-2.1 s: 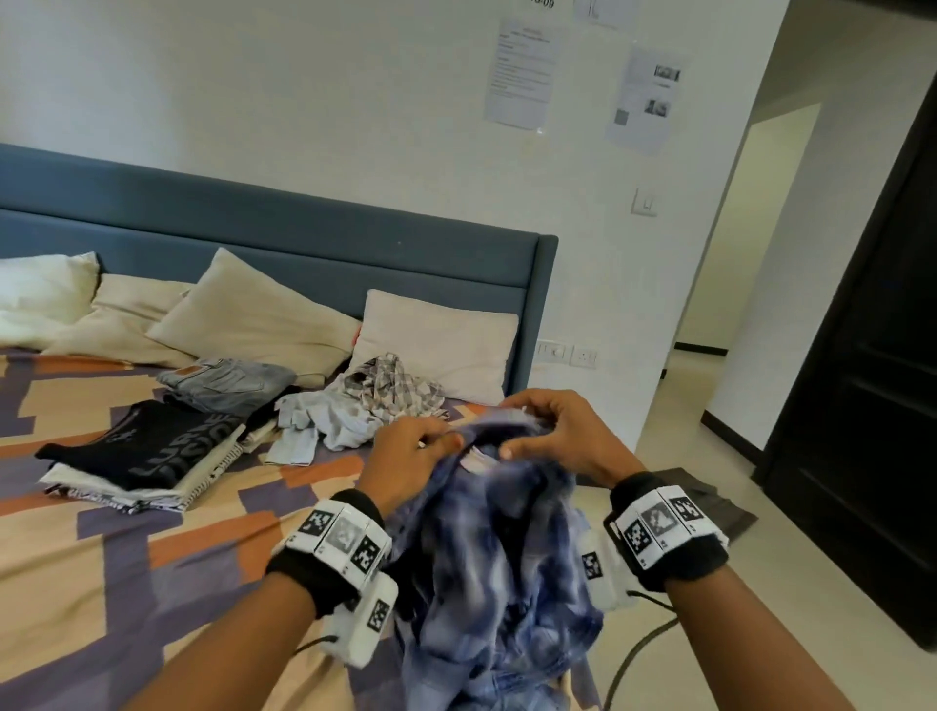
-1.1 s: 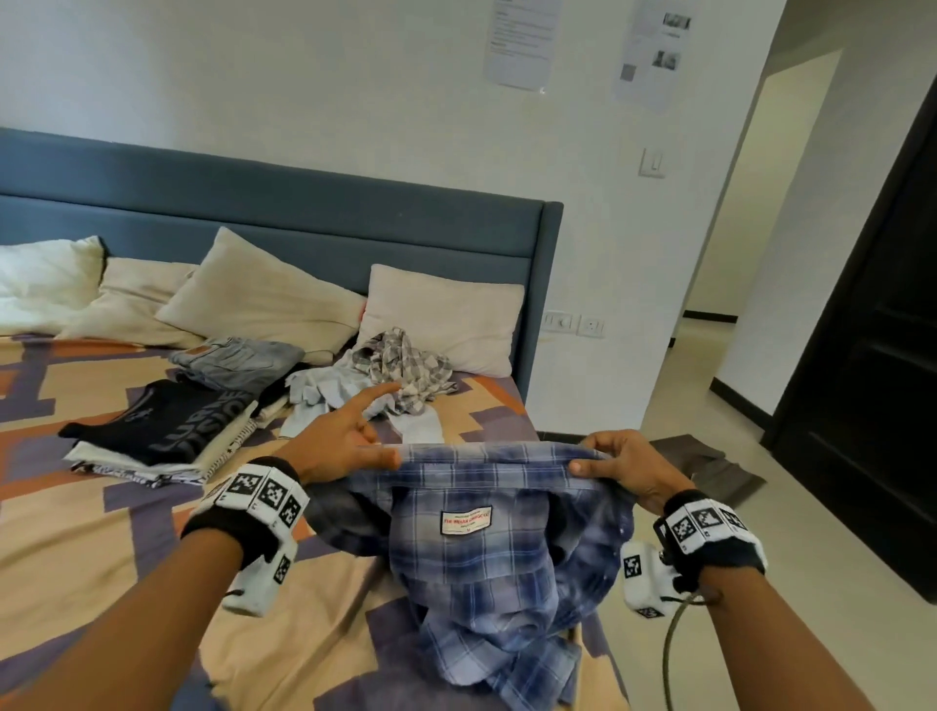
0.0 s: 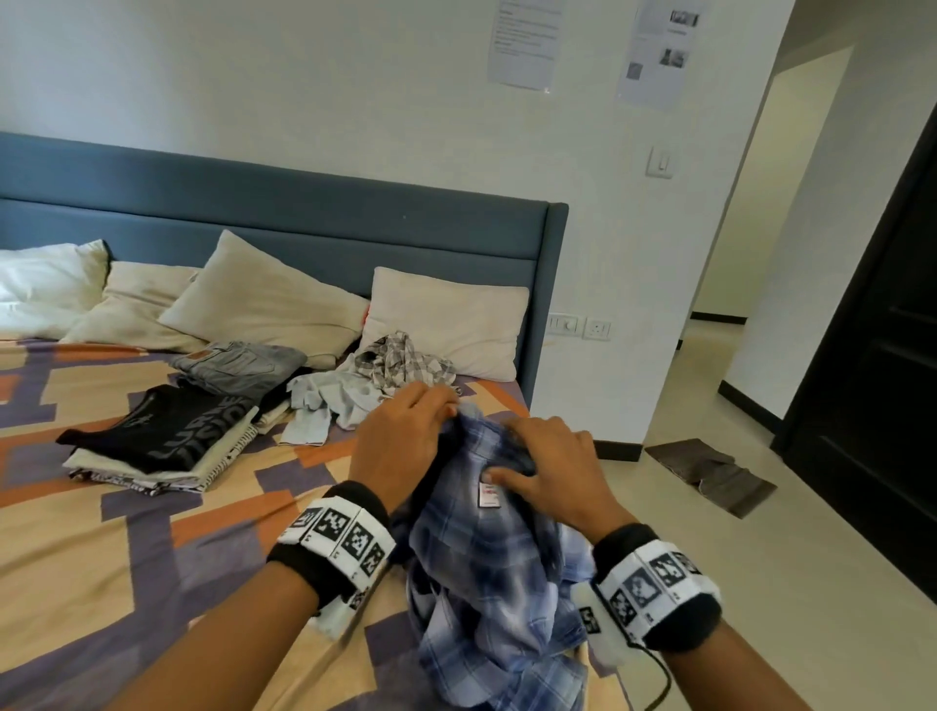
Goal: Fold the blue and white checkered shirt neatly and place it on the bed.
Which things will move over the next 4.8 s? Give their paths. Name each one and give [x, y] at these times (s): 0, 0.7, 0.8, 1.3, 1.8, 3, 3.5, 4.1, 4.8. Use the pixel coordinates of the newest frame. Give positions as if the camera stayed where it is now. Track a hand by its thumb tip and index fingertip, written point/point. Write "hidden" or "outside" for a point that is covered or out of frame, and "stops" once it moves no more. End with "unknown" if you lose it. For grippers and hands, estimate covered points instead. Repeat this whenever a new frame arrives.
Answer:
blue and white checkered shirt: [490, 564] [529, 527] [533, 516] [519, 489] [482, 444] [458, 562] [452, 539] [421, 553] [416, 513]
left hand: [445, 409]/[450, 407] [519, 413]/[520, 360] [545, 413]/[555, 361] [529, 348]/[517, 356] [426, 356]/[422, 339] [402, 411]/[378, 425] [396, 368]/[398, 376] [348, 411]/[345, 402] [408, 359]/[407, 346]
right hand: [480, 473]/[495, 431] [636, 358]/[614, 333] [624, 334]/[608, 318] [625, 338]/[624, 331] [661, 238]/[652, 244] [532, 327]/[518, 327] [531, 381]/[521, 366] [543, 389]/[535, 399] [479, 313]/[469, 303]

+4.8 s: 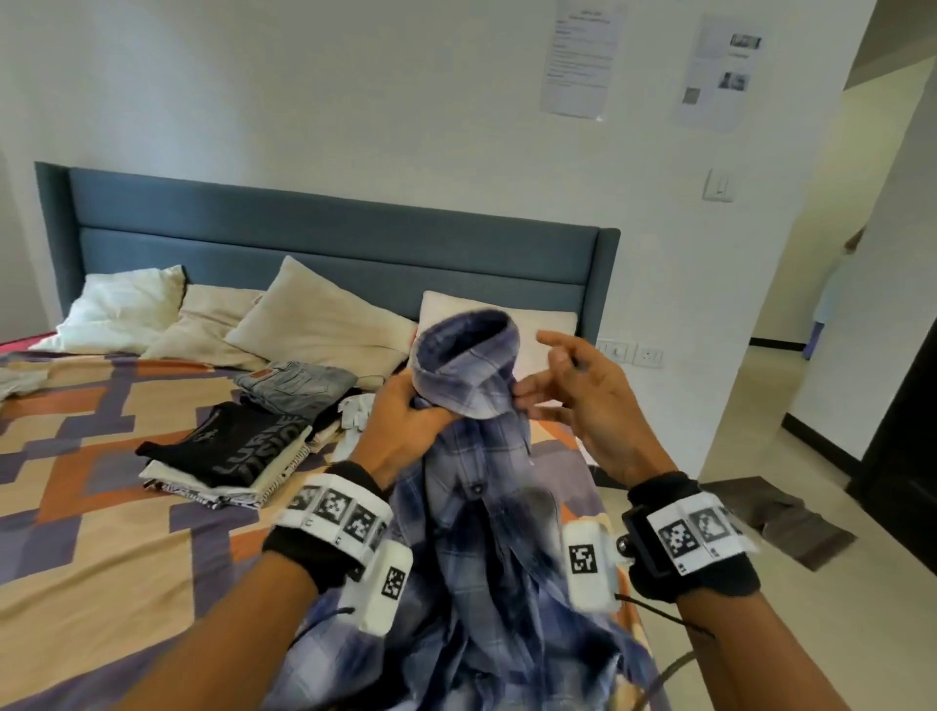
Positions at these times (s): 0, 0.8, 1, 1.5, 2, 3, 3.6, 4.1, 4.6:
blue and white checkered shirt: [476, 557] [464, 466] [497, 481] [462, 548] [432, 584] [454, 510] [466, 497] [491, 511] [464, 553]
left hand: [471, 397]/[468, 382] [384, 306]/[382, 291] [391, 324]/[386, 339] [456, 349]/[442, 352] [460, 452]/[473, 428] [354, 338]/[350, 355] [388, 353]/[391, 375] [354, 305]/[352, 322] [367, 425]/[352, 431]
right hand: [545, 353]/[532, 340] [594, 332]/[579, 327] [646, 340]/[640, 354] [542, 432]/[558, 385] [495, 505]/[484, 520] [575, 409]/[576, 410] [596, 424]/[581, 429] [641, 353]/[642, 371] [553, 455]/[566, 449]

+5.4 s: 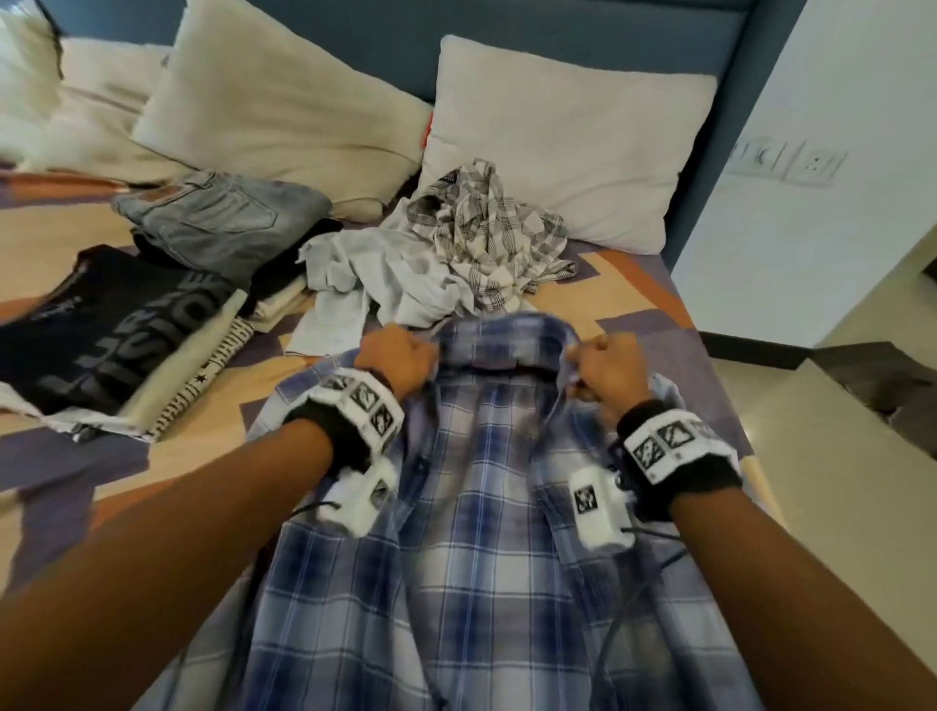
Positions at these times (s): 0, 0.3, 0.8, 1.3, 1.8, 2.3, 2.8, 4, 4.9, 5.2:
blue and white checkered shirt: [483, 542] [487, 564] [493, 637] outside outside outside outside outside outside outside
left hand: [434, 352]/[418, 365] [474, 356]/[473, 343] [207, 682]/[224, 675] outside outside outside outside outside outside outside
right hand: [575, 356]/[576, 372] [531, 358]/[527, 325] outside outside outside unknown

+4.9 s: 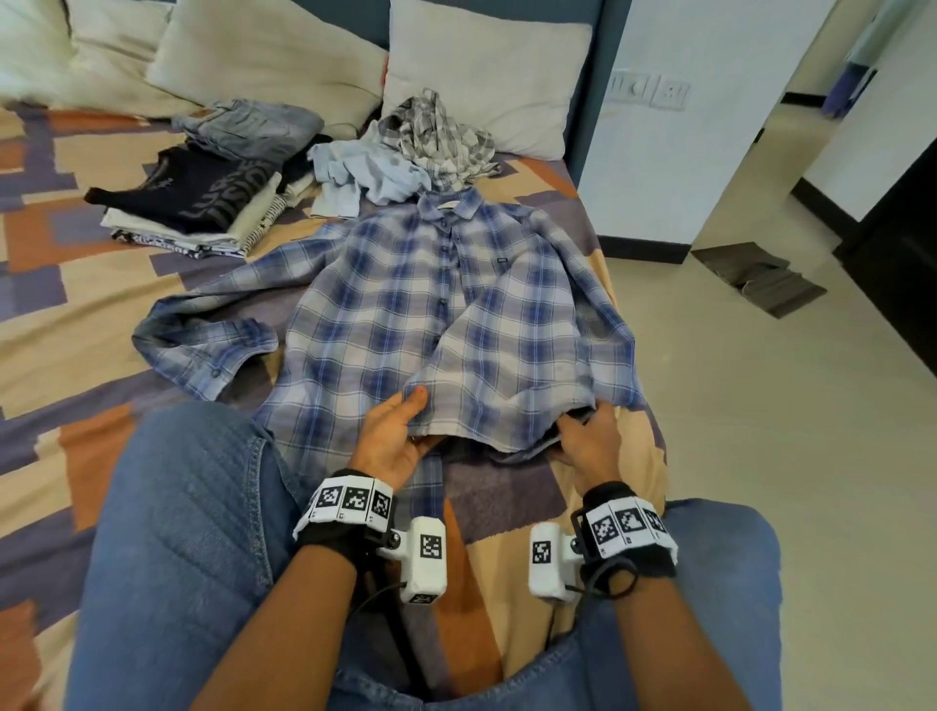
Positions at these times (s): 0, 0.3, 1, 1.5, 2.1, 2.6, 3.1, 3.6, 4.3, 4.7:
blue and white checkered shirt: [447, 330] [445, 332] [444, 343] [450, 352] [449, 353] [445, 350] [439, 360] [445, 361] [451, 376] [454, 374]
left hand: [427, 391]/[436, 386] [433, 408]/[437, 405] [453, 433]/[435, 443] [471, 476]/[451, 484] [464, 437]/[442, 456] [420, 381]/[423, 352] [421, 376]/[430, 352] [320, 326]/[308, 347] [253, 332]/[250, 330] [413, 311]/[406, 299]
right hand: [552, 406]/[570, 394] [628, 418]/[625, 407] [587, 439]/[606, 432] [640, 440]/[661, 441] [628, 415]/[641, 412] [455, 336]/[465, 335] [447, 343]/[447, 349] [571, 337]/[587, 356] [632, 409]/[642, 398] [559, 351]/[570, 329]

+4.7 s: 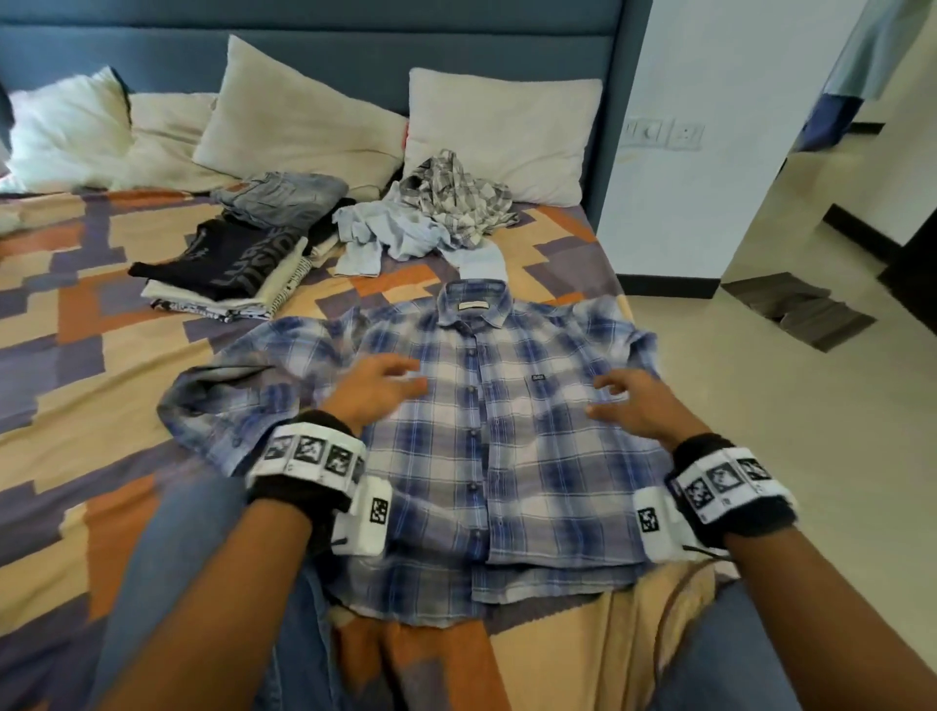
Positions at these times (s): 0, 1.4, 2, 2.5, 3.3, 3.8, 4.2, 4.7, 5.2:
blue and white checkered shirt: [473, 440] [471, 386] stops
left hand: [429, 376]/[422, 362] [461, 331]/[465, 323] [467, 316]/[473, 299] [472, 323]/[469, 312] [486, 334]/[467, 317] [474, 332]/[473, 327] [472, 334]/[474, 328] [469, 324]/[464, 326] [468, 323]/[461, 330]
right hand: [584, 411]/[595, 385] [484, 329]/[480, 320] [479, 321]/[476, 315] [476, 325]/[481, 322] [486, 328]/[487, 327] [477, 336]/[481, 328] stops

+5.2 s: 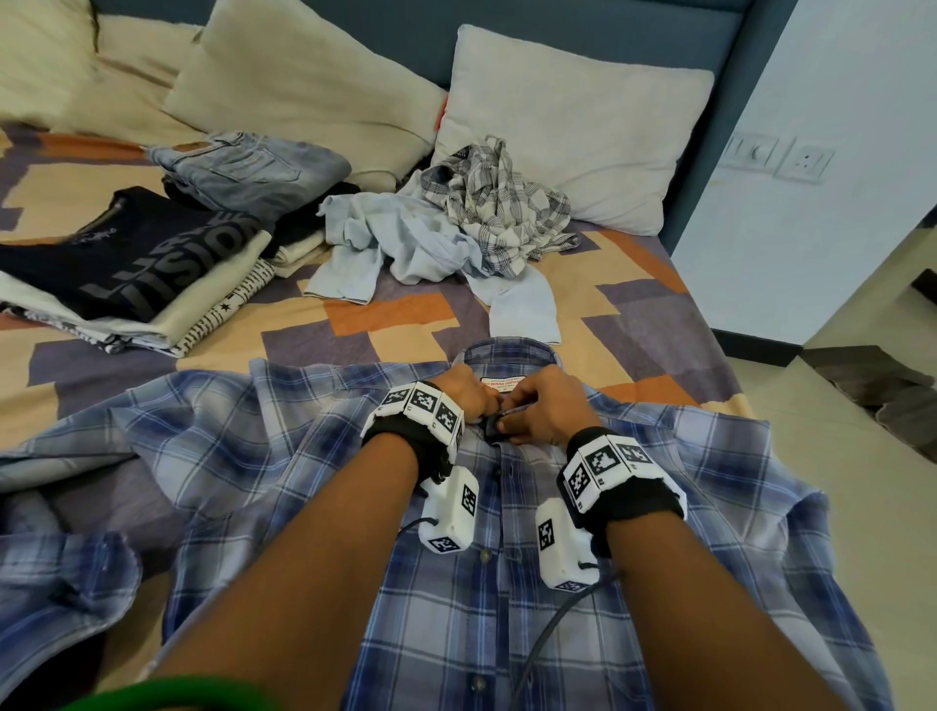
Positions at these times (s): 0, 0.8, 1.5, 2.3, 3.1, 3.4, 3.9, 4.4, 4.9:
left hand: [493, 404]/[481, 409] [493, 411]/[483, 399] [506, 406]/[495, 418] [488, 410]/[494, 401] [497, 404]/[493, 415] [498, 432]/[495, 420] [489, 426]/[496, 417] [492, 420]/[490, 412] [503, 432]/[495, 403]
right hand: [507, 431]/[509, 420] [511, 425]/[512, 422] [508, 411]/[514, 425] [507, 430]/[512, 422] [504, 419]/[503, 427] [506, 426]/[507, 427] [506, 420]/[508, 424] [502, 429]/[505, 422] [514, 417]/[509, 401]

